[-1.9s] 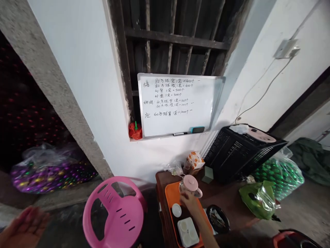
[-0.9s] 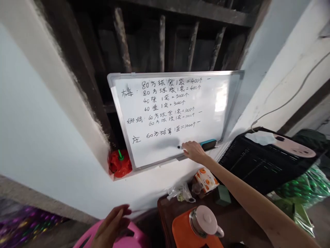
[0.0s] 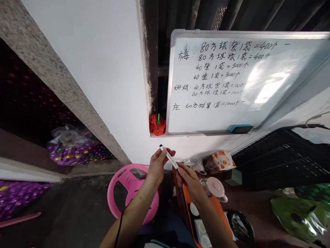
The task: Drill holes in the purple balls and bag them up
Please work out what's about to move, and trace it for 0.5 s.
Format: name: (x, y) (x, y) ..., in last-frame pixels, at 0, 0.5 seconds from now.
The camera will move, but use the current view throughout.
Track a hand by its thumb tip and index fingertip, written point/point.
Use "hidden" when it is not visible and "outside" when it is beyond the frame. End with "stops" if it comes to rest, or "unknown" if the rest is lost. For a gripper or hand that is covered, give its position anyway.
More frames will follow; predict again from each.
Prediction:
white whiteboard marker: (170, 158) (129, 144)
left hand: (166, 148)/(169, 150) (124, 134)/(130, 137)
right hand: (178, 168)/(172, 164) (188, 196)/(182, 189)

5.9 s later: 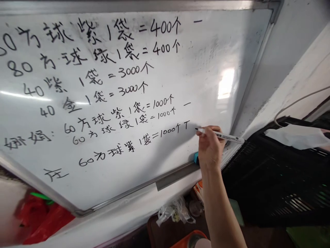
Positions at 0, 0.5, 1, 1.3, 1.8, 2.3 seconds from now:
white whiteboard marker: (220, 135) (178, 207) outside hidden hidden hidden
right hand: (206, 127)/(206, 132) (166, 209)/(165, 204) outside unknown

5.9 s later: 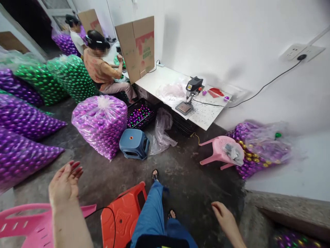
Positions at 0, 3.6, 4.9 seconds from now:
empty translucent pink plastic bag: (172, 91) (185, 72) (183, 82)
left hand: (74, 163)/(75, 163) (164, 115)/(163, 115) (184, 103)/(185, 104)
right hand: (213, 205)/(212, 205) (197, 59)/(198, 62) (196, 75)/(197, 76)

